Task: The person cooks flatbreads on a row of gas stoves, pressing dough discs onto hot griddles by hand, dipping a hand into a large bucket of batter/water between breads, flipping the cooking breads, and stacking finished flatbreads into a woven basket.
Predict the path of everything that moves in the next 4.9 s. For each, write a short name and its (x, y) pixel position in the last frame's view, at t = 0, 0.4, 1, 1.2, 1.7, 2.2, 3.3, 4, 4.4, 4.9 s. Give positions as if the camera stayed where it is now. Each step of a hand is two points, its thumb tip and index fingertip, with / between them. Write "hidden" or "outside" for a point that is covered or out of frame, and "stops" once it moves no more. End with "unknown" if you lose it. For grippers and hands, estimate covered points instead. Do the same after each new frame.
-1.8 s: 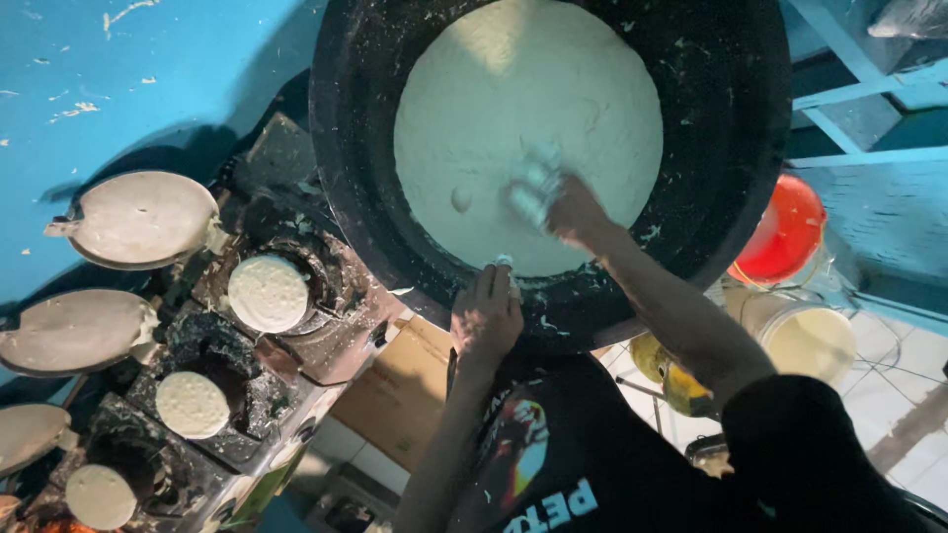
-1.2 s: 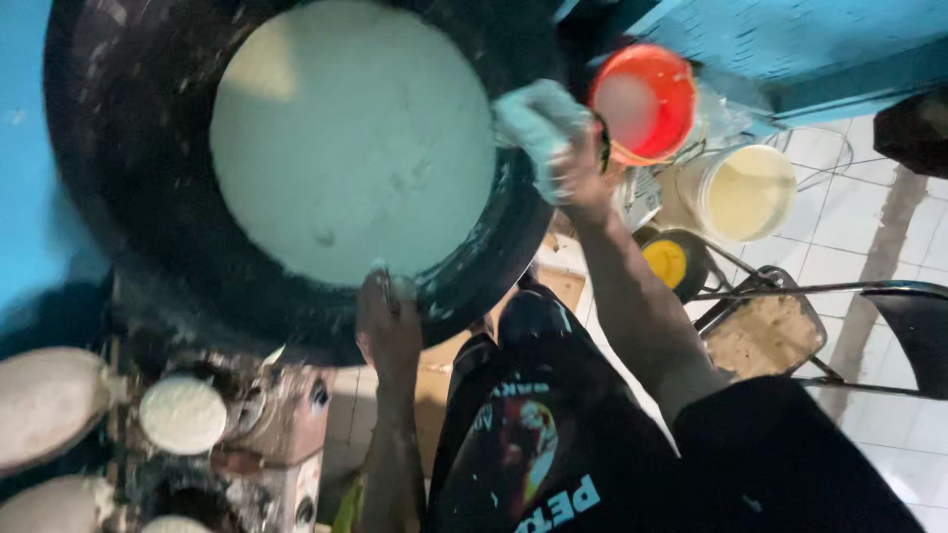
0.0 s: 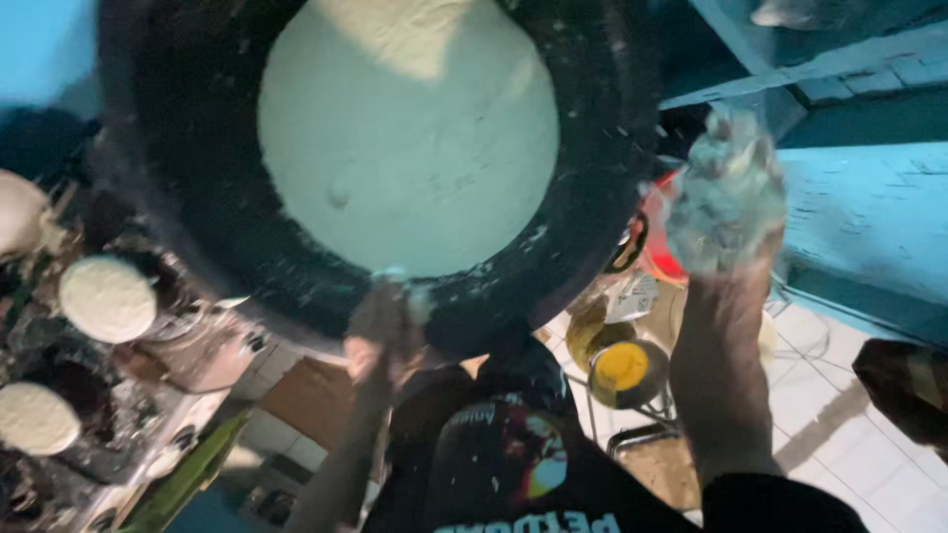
lump of wet white dough: hidden hidden hidden hidden hidden hidden (413, 193) (486, 243) (696, 39) (433, 153)
left hand: (418, 308)/(406, 291) (428, 342)/(418, 326) (420, 325)/(403, 305) (427, 322)/(411, 297) (410, 306)/(386, 281) (411, 305)/(388, 279) (404, 302)/(383, 275) (424, 323)/(415, 306) (351, 411)/(352, 393) (140, 306)/(96, 296)
right hand: (738, 186)/(731, 161) (494, 51)/(503, 76) (390, 229)/(400, 214) (378, 133)/(387, 119) (438, 226)/(432, 209) (420, 206)/(428, 199) (395, 180)/(391, 182) (495, 248)/(484, 237) (797, 123)/(749, 66) (416, 109)/(409, 102)

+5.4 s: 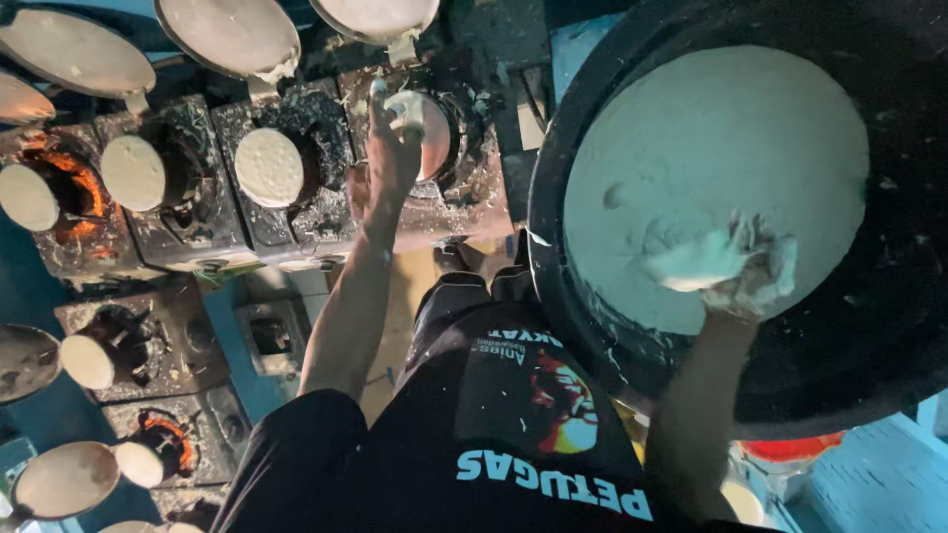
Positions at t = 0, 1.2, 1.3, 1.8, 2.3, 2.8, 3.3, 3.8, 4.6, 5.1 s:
lump of wet white dough: (711, 261) (413, 141) (430, 129) (433, 123) (423, 115) (473, 118) (453, 100) (480, 134) (279, 145) (283, 140)
thin round flatbread stack: (404, 116) (289, 164) (292, 163) (288, 157) (289, 161) (284, 161) (285, 163) (287, 163) (109, 167) (139, 168)
left hand: (422, 117)/(385, 69) (294, 206)/(292, 184) (306, 211)/(296, 184) (302, 195)/(293, 171) (308, 204)/(295, 179) (302, 205)/(287, 178) (311, 215)/(288, 179) (312, 215)/(292, 176) (114, 176)/(101, 157) (157, 205)/(140, 174)
right hand: (765, 213)/(745, 198) (402, 150)/(408, 143) (435, 122)/(439, 118) (437, 117)/(437, 114) (420, 112)/(415, 109) (490, 80)/(484, 72) (490, 48)/(459, 59) (521, 113)/(491, 110) (251, 162)/(273, 150) (254, 156)/(281, 142)

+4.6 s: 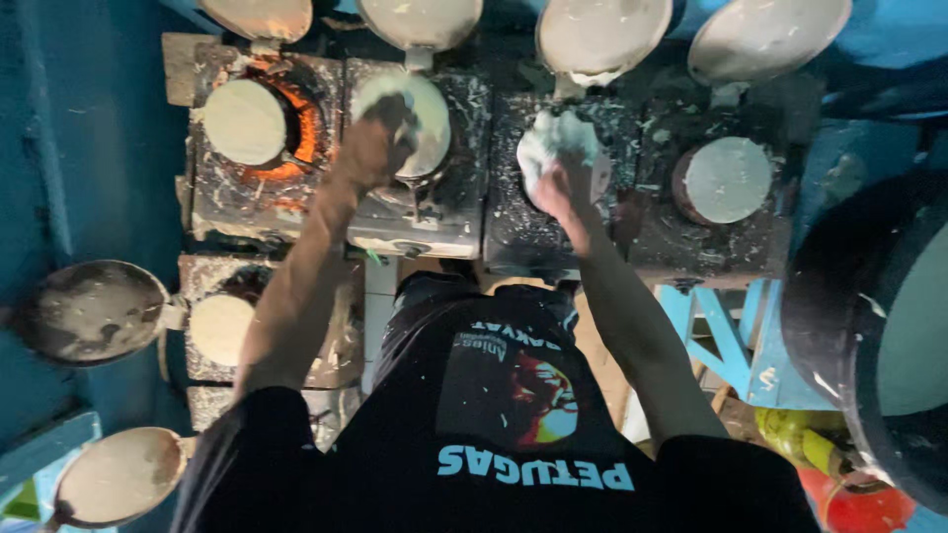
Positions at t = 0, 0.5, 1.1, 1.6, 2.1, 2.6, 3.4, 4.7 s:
lump of wet white dough: (557, 148) (579, 146) (566, 164) (626, 146) (647, 158) (668, 131) (424, 130) (417, 143)
thin round flatbread stack: (401, 121) (408, 129) (410, 125) (407, 125) (403, 134) (402, 124) (217, 327) (209, 319)
left hand: (419, 135)/(417, 111) (425, 175)/(420, 137) (429, 164)/(419, 134) (428, 160)/(411, 143) (435, 191)/(413, 148) (416, 156)/(397, 130) (250, 348)/(233, 334) (237, 253)/(214, 232)
right hand: (528, 158)/(531, 150) (549, 154)/(556, 146) (577, 150)/(552, 146) (661, 151)/(617, 148) (709, 149)/(664, 136) (726, 96)/(679, 87) (418, 161)/(422, 136) (431, 154)/(422, 126)

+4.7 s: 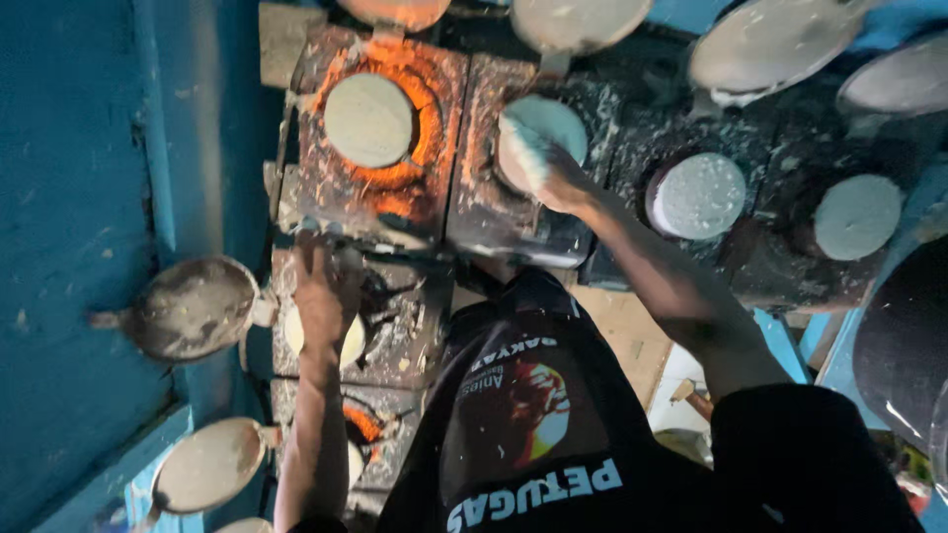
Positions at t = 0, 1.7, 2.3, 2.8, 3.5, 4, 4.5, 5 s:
lump of wet white dough: (530, 148) (366, 106) (370, 94) (380, 78) (400, 18) (433, 85) (382, 289) (334, 331)
thin round flatbread stack: (326, 329) (323, 327) (327, 320) (326, 322) (327, 324) (329, 323) (235, 400) (314, 458)
left hand: (351, 260)/(329, 238) (360, 356)/(338, 337) (369, 345)/(349, 327) (375, 340)/(344, 330) (383, 349)/(343, 336) (379, 350)/(348, 336) (270, 436)/(235, 425) (359, 474)/(333, 470)
right hand: (544, 161)/(538, 130) (361, 137)/(343, 107) (389, 160)/(378, 124) (385, 126)/(387, 89) outside/(388, 13) (435, 26)/(397, 52) (380, 300)/(376, 301) (354, 362)/(337, 347)

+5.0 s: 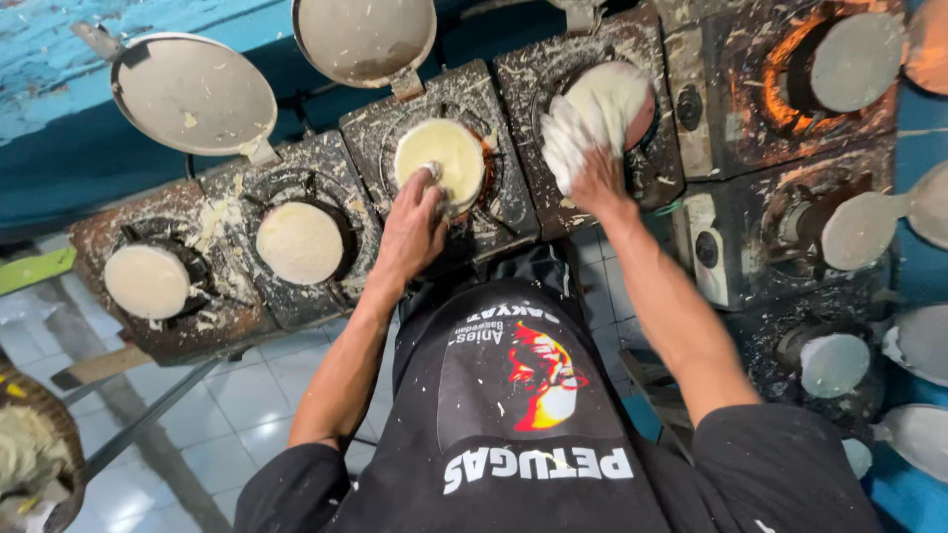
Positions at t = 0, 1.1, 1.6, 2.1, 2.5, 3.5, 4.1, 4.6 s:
lump of wet white dough: (595, 121) (634, 95) (737, 29) (759, 116) (560, 194) (438, 175) (461, 139) (538, 82)
thin round flatbread stack: (440, 163) (436, 171) (432, 171) (430, 176) (382, 149) (300, 232) stops
left hand: (442, 222)/(440, 192) (465, 235)/(446, 194) (454, 230)/(438, 190) (444, 232)/(438, 197) (372, 185)/(351, 165) (343, 261)/(319, 241) (349, 267)/(320, 247) (310, 296)/(312, 254)
right hand: (559, 158)/(565, 132) (605, 96)/(621, 73) outside (804, 95)/(749, 79) (547, 178)/(533, 177) (417, 197)/(405, 159) (441, 138)/(445, 130) (553, 48)/(516, 60)

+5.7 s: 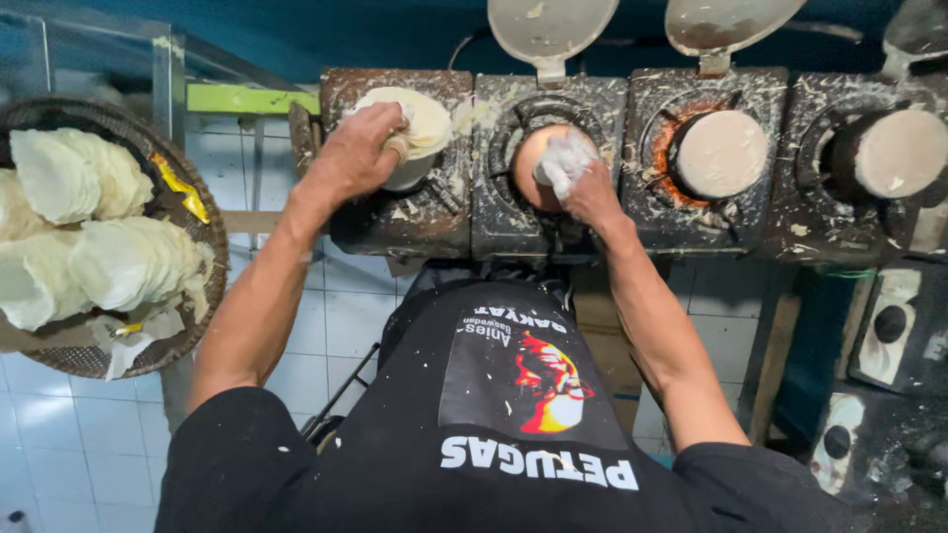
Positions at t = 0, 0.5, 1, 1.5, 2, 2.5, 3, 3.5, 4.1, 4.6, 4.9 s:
lump of wet white dough: (563, 163) (579, 159) (565, 153) (556, 162) (607, 130) (680, 176) (550, 228) (384, 201) (367, 206) (348, 233) (406, 237)
thin round flatbread stack: (404, 123) (400, 141) (401, 140) (398, 143) (396, 143) (397, 145) (406, 127) outside outside outside outside
left hand: (396, 149)/(402, 129) (400, 200)/(403, 168) (412, 201)/(407, 164) (399, 196)/(400, 168) (394, 205)/(398, 168) (394, 204)/(401, 167) (387, 152)/(383, 137) outside outside outside (38, 224)/outside
right hand: (551, 169)/(549, 157) (557, 158)/(574, 128) (539, 171)/(552, 130) (538, 168)/(544, 132) (627, 112)/(611, 100) (719, 149)/(680, 146) (602, 188)/(555, 180) (404, 160)/(364, 166) (378, 169)/(351, 167) (351, 196)/(336, 189) (406, 206)/(394, 185)

